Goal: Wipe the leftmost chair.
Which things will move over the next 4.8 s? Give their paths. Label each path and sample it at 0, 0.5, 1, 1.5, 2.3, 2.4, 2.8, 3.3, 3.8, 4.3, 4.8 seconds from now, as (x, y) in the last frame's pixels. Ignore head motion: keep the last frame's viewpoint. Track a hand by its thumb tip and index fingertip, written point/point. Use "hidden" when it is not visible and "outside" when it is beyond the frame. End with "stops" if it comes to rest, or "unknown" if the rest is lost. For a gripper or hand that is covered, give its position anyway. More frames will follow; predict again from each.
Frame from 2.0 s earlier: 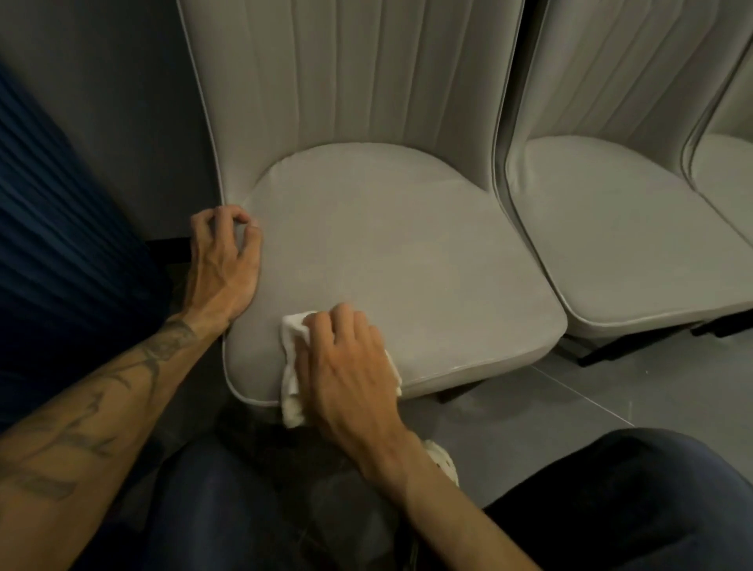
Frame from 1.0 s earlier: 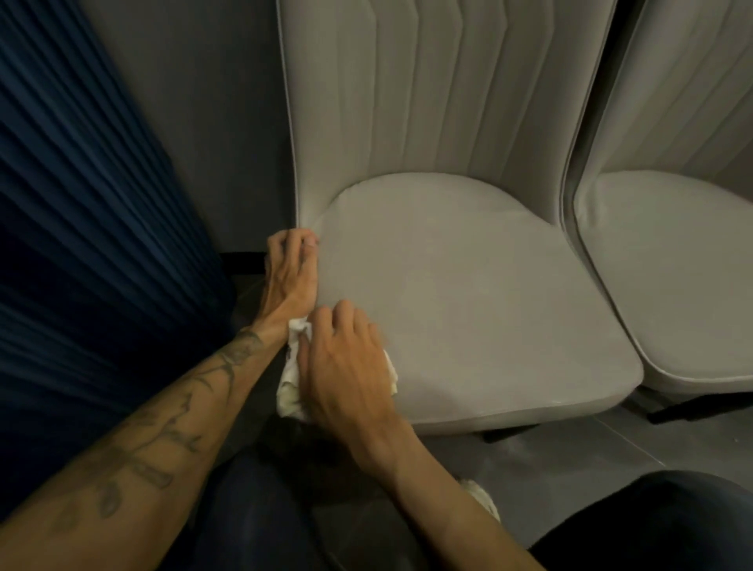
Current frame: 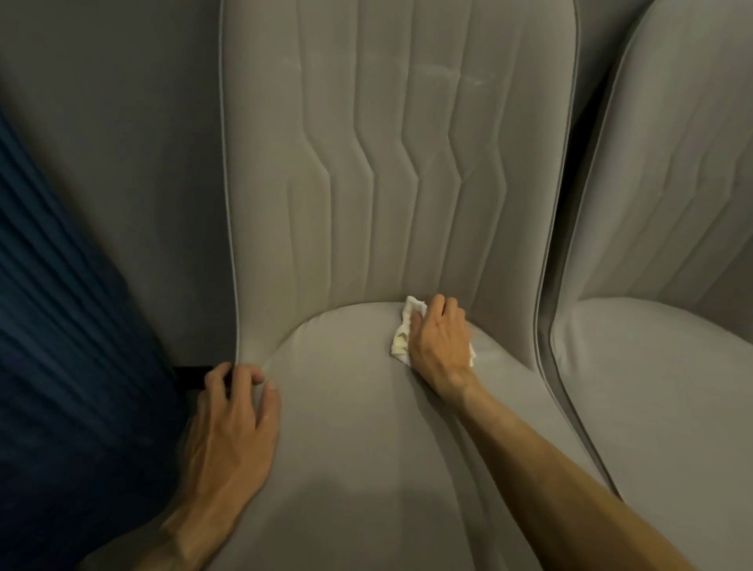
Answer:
white cleaning rag: (414, 333) (420, 329) (390, 328) (334, 339) (323, 344) (302, 361) (292, 372) (292, 371) (341, 338) (345, 330) (288, 350)
left hand: (271, 390)/(264, 392) (273, 388)/(265, 390) (273, 389)/(265, 389) (271, 392)/(262, 389) (269, 389)/(262, 388) (269, 389)/(262, 385) (266, 388)/(262, 386) (261, 392)/(261, 386) (262, 395)/(263, 387) (261, 396)/(267, 385) (256, 357)/(256, 358)
right hand: (419, 310)/(430, 313) (428, 308)/(436, 311) (395, 325)/(404, 325) (335, 322)/(346, 326) (319, 323)/(332, 325) (298, 343)/(312, 344) (283, 354)/(295, 353) (288, 346)/(298, 350) (343, 313)/(349, 315) (354, 315)/(353, 313) (297, 326)/(299, 334)

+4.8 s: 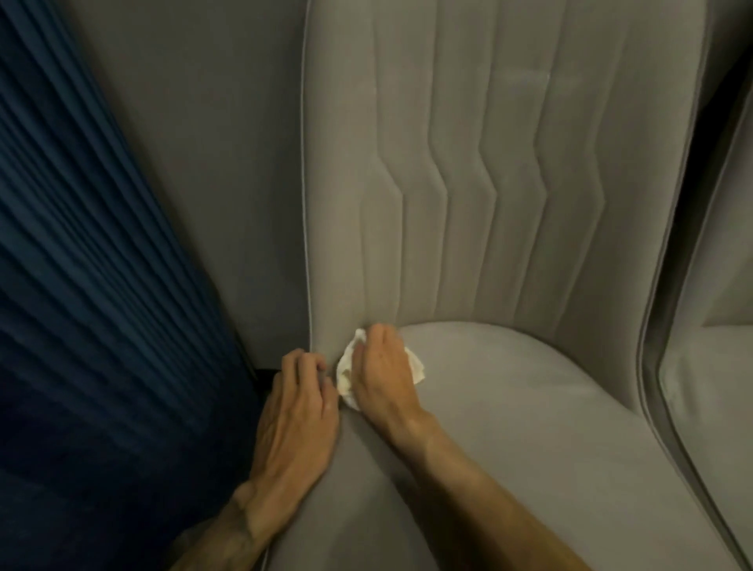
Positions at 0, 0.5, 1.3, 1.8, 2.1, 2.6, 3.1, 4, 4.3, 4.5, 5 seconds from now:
white cleaning rag: (356, 367) (432, 219) (503, 131) (544, 72) (534, 93) (578, 22) (543, 107) (496, 202) (508, 158) (492, 239) (487, 259)
left hand: (327, 375)/(327, 376) (353, 210)/(329, 194) (353, 95)/(332, 66) stops
right hand: (366, 344)/(368, 352) (452, 188)/(452, 203) (506, 110)/(519, 96) (546, 47)/(566, 27) (537, 68)/(556, 53) outside (547, 84)/(560, 64) (493, 182)/(503, 165) (514, 137)/(528, 124) (493, 223)/(497, 204) (490, 249)/(493, 228)

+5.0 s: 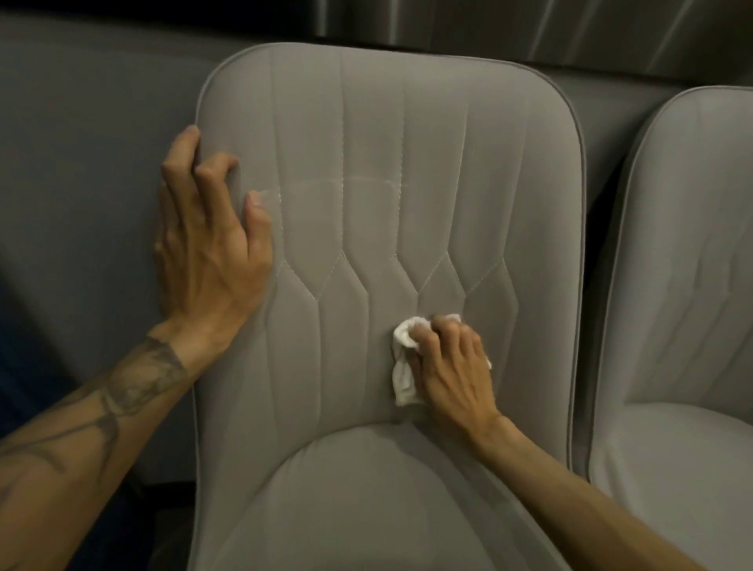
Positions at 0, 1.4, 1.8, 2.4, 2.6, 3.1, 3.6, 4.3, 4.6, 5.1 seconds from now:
white cleaning rag: (413, 359) (380, 181) (362, 180) (353, 136) (333, 182) (357, 145) (360, 239) (354, 380) (340, 407) (305, 309)
right hand: (416, 347)/(417, 325) (385, 153)/(397, 140) (363, 149)/(376, 138) (358, 101)/(376, 97) (326, 152)/(343, 145) (355, 110)/(372, 106) (370, 212)/(379, 203) (352, 367)/(348, 346) (338, 398)/(334, 381) (300, 285)/(307, 271)

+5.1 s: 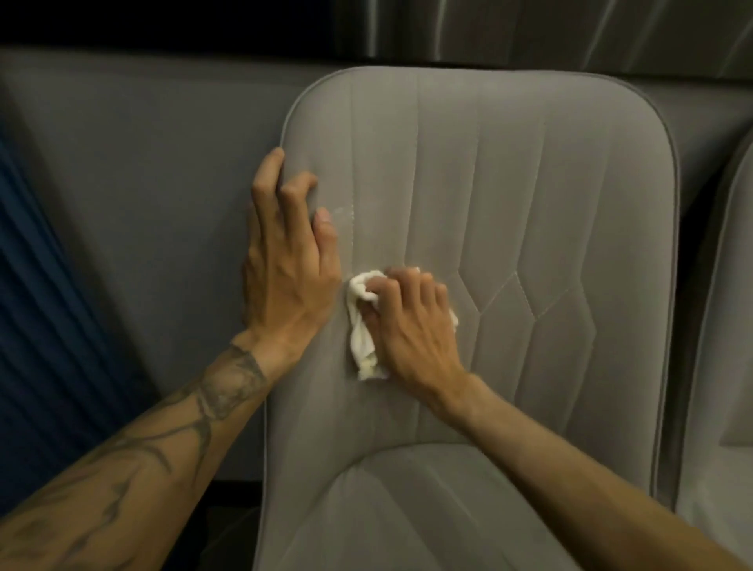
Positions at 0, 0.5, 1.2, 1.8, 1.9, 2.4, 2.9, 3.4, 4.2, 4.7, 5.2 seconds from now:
white cleaning rag: (371, 324) (366, 175) (337, 171) (336, 259) (342, 268) (343, 249) (330, 190) (309, 250) (323, 340) (321, 519) outside
left hand: (315, 215)/(308, 188) (311, 212)/(306, 185) (295, 231)/(277, 178) (292, 234)/(274, 178) (293, 237)/(278, 181) (277, 308)/(264, 260) (277, 309)/(259, 261) (278, 324)/(264, 283) (273, 321)/(261, 285) (271, 406)/(262, 363) outside/(249, 518)
right hand: (366, 300)/(374, 286) (363, 139)/(380, 135) (325, 132)/(343, 125) (336, 228)/(349, 220) (337, 240)/(350, 230) (338, 211)/(353, 206) (334, 157)/(350, 152) (310, 225)/(324, 214) (329, 317)/(338, 306) (330, 475)/(335, 468) (304, 534)/(318, 521)

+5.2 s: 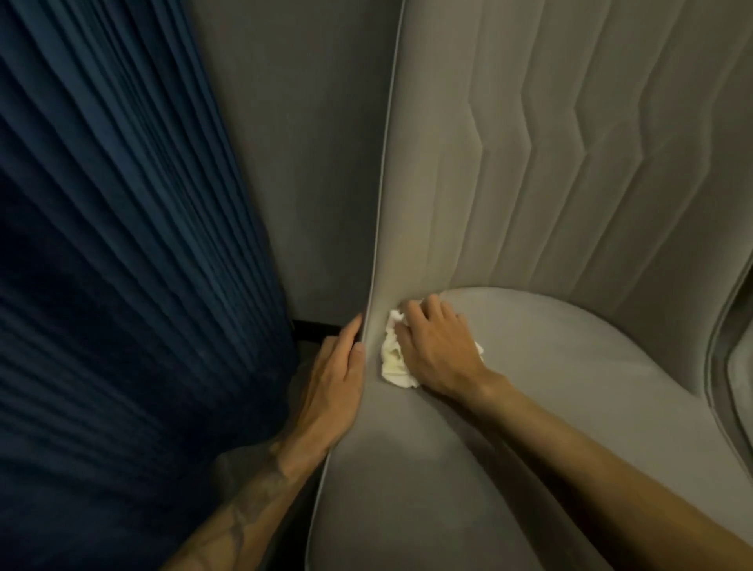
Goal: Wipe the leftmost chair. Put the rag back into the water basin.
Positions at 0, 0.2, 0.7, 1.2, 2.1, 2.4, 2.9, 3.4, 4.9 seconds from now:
white cleaning rag: (402, 350) (371, 406) (312, 565) hidden hidden hidden hidden hidden hidden
left hand: (357, 339)/(359, 310) (345, 378)/(348, 350) (283, 523)/(304, 462) unknown
right hand: (400, 324)/(409, 321) (368, 377)/(374, 370) (309, 451)/(332, 440) unknown

